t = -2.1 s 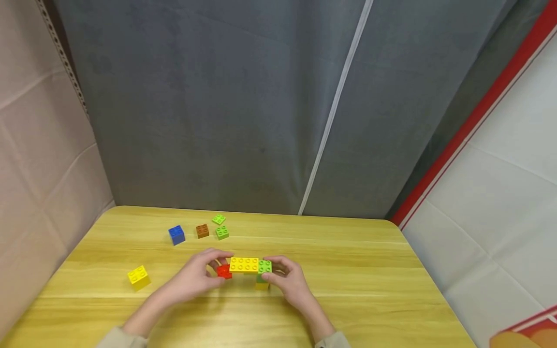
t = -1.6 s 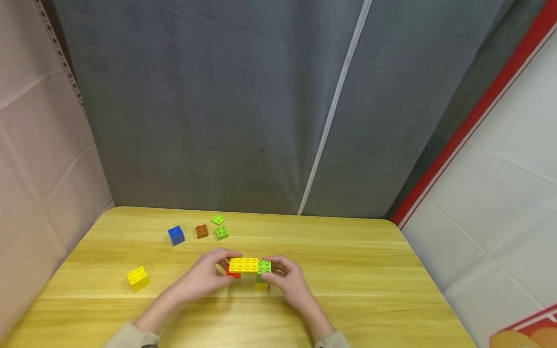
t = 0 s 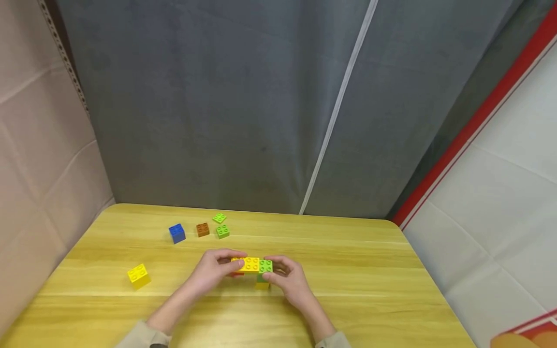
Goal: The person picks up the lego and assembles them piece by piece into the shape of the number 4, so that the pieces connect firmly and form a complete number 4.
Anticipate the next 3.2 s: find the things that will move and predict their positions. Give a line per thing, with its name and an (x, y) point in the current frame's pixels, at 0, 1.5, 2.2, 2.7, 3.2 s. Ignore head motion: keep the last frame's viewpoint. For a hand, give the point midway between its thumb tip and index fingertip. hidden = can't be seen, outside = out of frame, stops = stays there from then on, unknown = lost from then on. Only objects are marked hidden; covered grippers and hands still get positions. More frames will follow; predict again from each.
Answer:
left hand: (243, 261) (242, 261) (240, 260) (241, 257) (231, 230)

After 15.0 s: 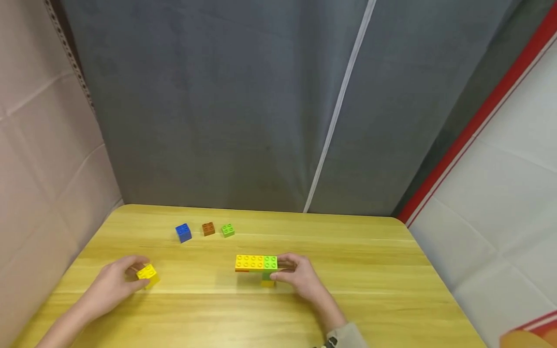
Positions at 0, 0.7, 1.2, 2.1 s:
yellow lego cube: (148, 276) (168, 271) (208, 253) (271, 261)
left hand: (146, 275) (167, 270) (207, 254) (273, 262)

